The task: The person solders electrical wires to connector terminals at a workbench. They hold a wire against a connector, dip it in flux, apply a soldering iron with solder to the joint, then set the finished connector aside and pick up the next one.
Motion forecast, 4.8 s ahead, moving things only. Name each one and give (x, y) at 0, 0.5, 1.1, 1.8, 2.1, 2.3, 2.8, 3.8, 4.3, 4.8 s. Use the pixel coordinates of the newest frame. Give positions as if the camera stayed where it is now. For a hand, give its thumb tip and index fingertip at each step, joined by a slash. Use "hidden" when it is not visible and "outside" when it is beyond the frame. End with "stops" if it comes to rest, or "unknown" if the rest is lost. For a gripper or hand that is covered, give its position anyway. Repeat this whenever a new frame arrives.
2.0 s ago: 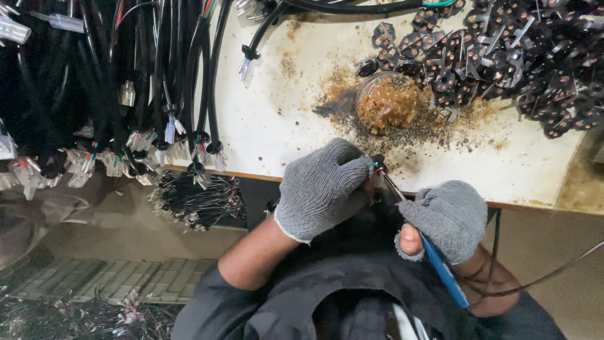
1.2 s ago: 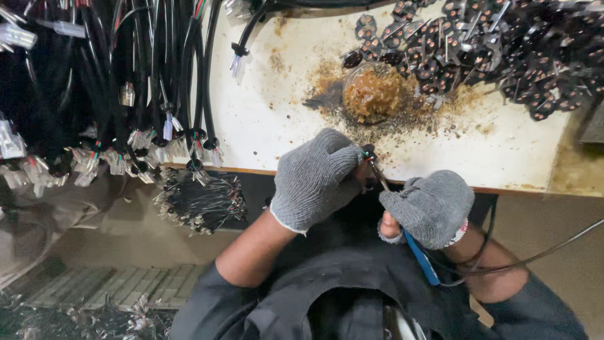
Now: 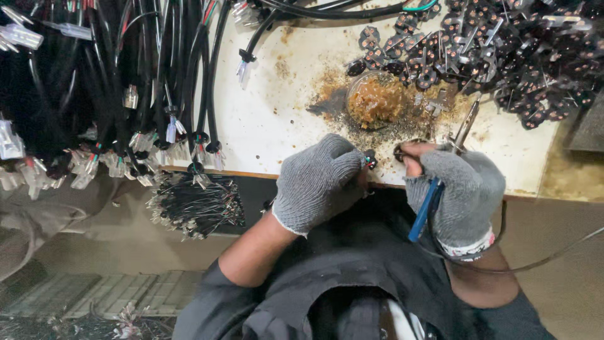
blue-handled soldering iron: (442, 175) (411, 172) (424, 179) (447, 175) (420, 169) (419, 180) (419, 176) (443, 199) (444, 187) (448, 190)
black cable with colored wires: (365, 164) (366, 163) (341, 176) hidden hidden hidden hidden hidden hidden hidden
black cable with colored wires: (211, 76) (211, 76) (211, 76) (211, 76) (211, 76) (211, 76) (180, 106) (359, 205) (362, 211) (354, 195)
round black connector disc: (400, 153) (396, 152) (391, 151) (394, 152) (388, 150) (383, 155) (382, 152) (387, 154) stops
left hand: (364, 174)/(357, 169) (364, 171)/(358, 166) (330, 192)/(333, 173) (433, 39)/outside (349, 195)/(347, 187) (215, 115)/(199, 102) (187, 127)/(161, 129) (376, 208)/(369, 186) (375, 207)/(366, 205) (360, 197)/(364, 191)
right hand: (408, 153)/(421, 168) (400, 167)/(390, 151) (388, 160)/(396, 163) (415, 154)/(437, 153) (395, 163)/(389, 157) (389, 163)/(394, 167) (388, 156)/(395, 164) (381, 200)/(388, 190) (391, 189)/(405, 185) (386, 188)/(443, 174)

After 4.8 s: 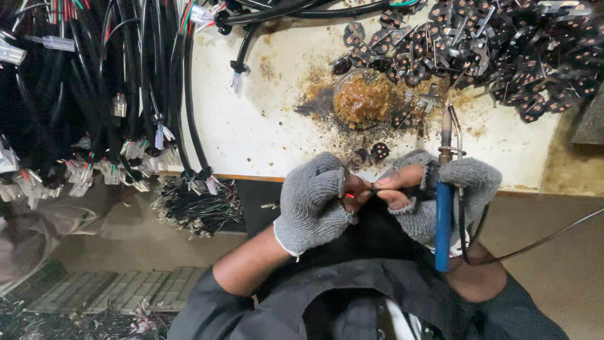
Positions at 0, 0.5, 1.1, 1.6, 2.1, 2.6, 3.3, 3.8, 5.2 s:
blue-handled soldering iron: (444, 187) (441, 184) (444, 179) (441, 184) (451, 187) (419, 176) (424, 217) (417, 229) (412, 234)
black cable with colored wires: (345, 195) (345, 193) (339, 199) (338, 198) (307, 184) (302, 142) (342, 190) (349, 190) (352, 192)
round black connector disc: (379, 151) (379, 151) (379, 151) (379, 151) (379, 151) (377, 158) (366, 167) stops
left hand: (355, 196)/(358, 189) (355, 199)/(360, 188) (364, 203)/(359, 191) (361, 200)/(361, 190) (339, 169)/(327, 171) (330, 135)/(318, 132) (362, 182)/(347, 179) (365, 190)/(346, 183) (366, 201)/(352, 179)
right hand: (381, 186)/(438, 171) (384, 193)/(427, 170) (378, 187)/(401, 167) (377, 191)/(387, 185) (399, 173)/(402, 164) (387, 174)/(398, 170) (398, 221)/(409, 186) (391, 220)/(394, 206) (392, 226)/(396, 218)

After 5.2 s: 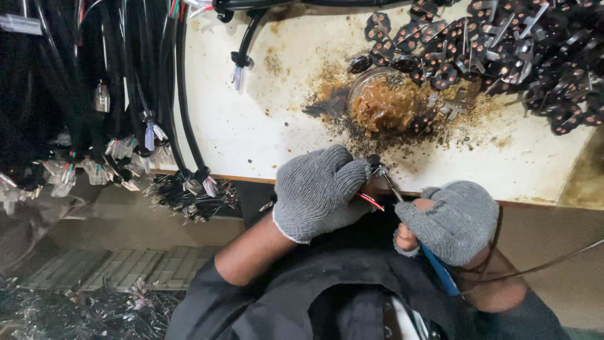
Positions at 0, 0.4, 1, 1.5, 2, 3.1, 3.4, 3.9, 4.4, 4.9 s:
blue-handled soldering iron: (418, 236) (455, 234) (438, 183) (448, 214) (456, 211) (453, 209) (459, 189) (457, 192) (455, 187) (459, 198)
black cable with colored wires: (361, 195) (360, 190) (359, 191) (356, 196) (362, 193) (340, 189) (306, 133) (304, 131) (304, 129) (326, 202)
round black connector disc: (375, 166) (378, 167) (376, 165) (382, 146) (381, 152) (358, 151) (330, 75) (328, 80) (327, 78) (364, 165)
left hand: (372, 202)/(360, 180) (370, 202)/(369, 170) (375, 199)/(361, 173) (364, 207)/(362, 194) (367, 219)/(355, 199) (357, 194)/(343, 196) (336, 134)/(322, 131) (337, 124)/(316, 129) (338, 125)/(321, 126) (353, 221)/(341, 210)
right hand: (397, 227)/(402, 219) (432, 204)/(432, 193) (388, 170)/(399, 169) (389, 217)/(399, 192) (391, 206)/(395, 194) (400, 190)/(403, 182) (403, 178)/(421, 174) (398, 175)/(409, 168) (396, 171)/(405, 162) (389, 193)/(403, 171)

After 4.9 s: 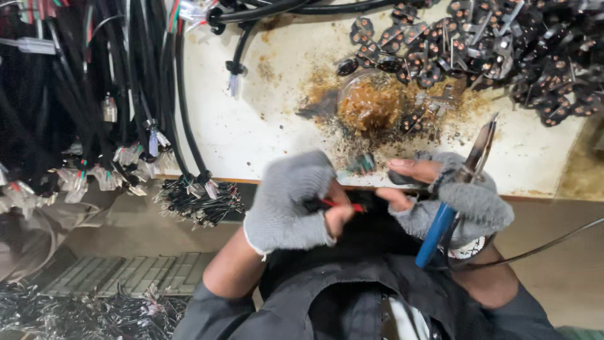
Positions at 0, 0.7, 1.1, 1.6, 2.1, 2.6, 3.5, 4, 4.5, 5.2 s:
blue-handled soldering iron: (455, 194) (416, 186) (416, 190) (421, 236) (413, 237) (416, 236) (451, 202) (457, 145) (441, 162) (433, 201)
black cable with colored wires: (323, 201) (357, 179) (358, 181) (358, 180) (358, 181) (358, 179) (359, 178) (359, 177) (361, 176) (361, 171)
round black connector disc: hidden hidden hidden hidden hidden hidden hidden (412, 129) (400, 150) (401, 148)
left hand: (350, 219)/(338, 209) (356, 190)/(348, 179) (358, 188)/(351, 177) (360, 183)/(355, 173) (365, 179)/(357, 173) (363, 179)/(358, 170) (361, 184)/(356, 171) (362, 175)/(357, 166) (365, 180)/(362, 169) (365, 179)/(357, 169)
right hand: (387, 191)/(399, 169) (382, 177)/(376, 169) (397, 184)/(384, 172) (394, 230)/(397, 211) (396, 232)/(394, 230) (404, 229)/(396, 215) (410, 221)/(415, 197) (452, 138)/(442, 128) (404, 146)/(416, 148) (409, 183)/(408, 174)

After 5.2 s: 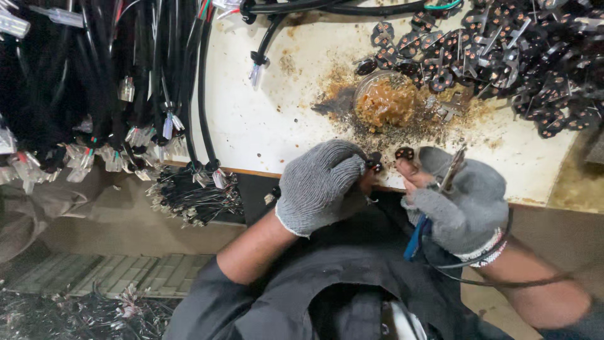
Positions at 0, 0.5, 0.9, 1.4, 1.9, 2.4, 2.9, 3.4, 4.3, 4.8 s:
blue-handled soldering iron: (432, 206) (445, 202) (435, 178) (424, 184) (448, 203) (452, 189) (460, 197) (464, 203) (460, 200) (459, 196)
black cable with colored wires: (366, 173) (351, 188) (390, 56) hidden hidden hidden hidden hidden hidden hidden
black cable with colored wires: (201, 89) (201, 89) (201, 80) (201, 70) (320, 177) (370, 191) (368, 196) (369, 197) (358, 195) (363, 201)
round black connector disc: (404, 154) (397, 158) (388, 159) (379, 161) stops
left hand: (369, 181)/(363, 170) (357, 203)/(356, 171) (361, 109)/(382, 78) (214, 100)/(199, 86) (296, 190)/(289, 185) (375, 206)/(365, 188) (373, 204)/(369, 194) (368, 211)/(369, 202) (370, 207)/(368, 191) (379, 208)/(369, 199)
right hand: (409, 188)/(410, 179) (389, 183)/(402, 173) (404, 171)/(402, 158) (383, 172)/(400, 173) (380, 190)/(424, 168) (417, 178)/(403, 177) (399, 191)/(398, 193) (394, 203)/(409, 192) (401, 209)/(404, 197) (397, 206)/(403, 198)

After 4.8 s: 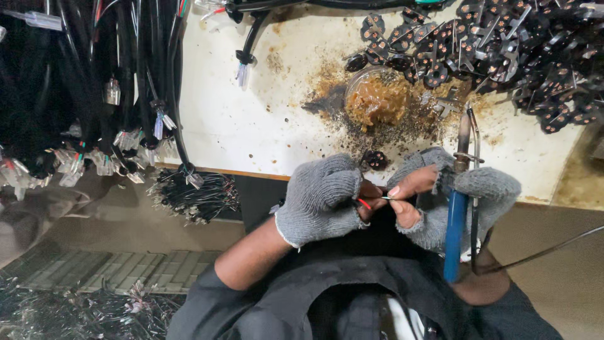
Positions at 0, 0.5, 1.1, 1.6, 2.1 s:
blue-handled soldering iron: (459, 193) (450, 183) (423, 180) (416, 186) (428, 191)
black cable with colored wires: (359, 200) (312, 128) (320, 125) (340, 183) (344, 184)
left hand: (376, 207)/(366, 197) (339, 129)/(324, 130) (347, 123)/(332, 124) (354, 183)/(345, 177) (352, 189)/(350, 176)
right hand: (395, 204)/(401, 195) (402, 168)/(436, 163) (382, 173)/(394, 164) (379, 177)/(386, 182) (409, 190)/(393, 168)

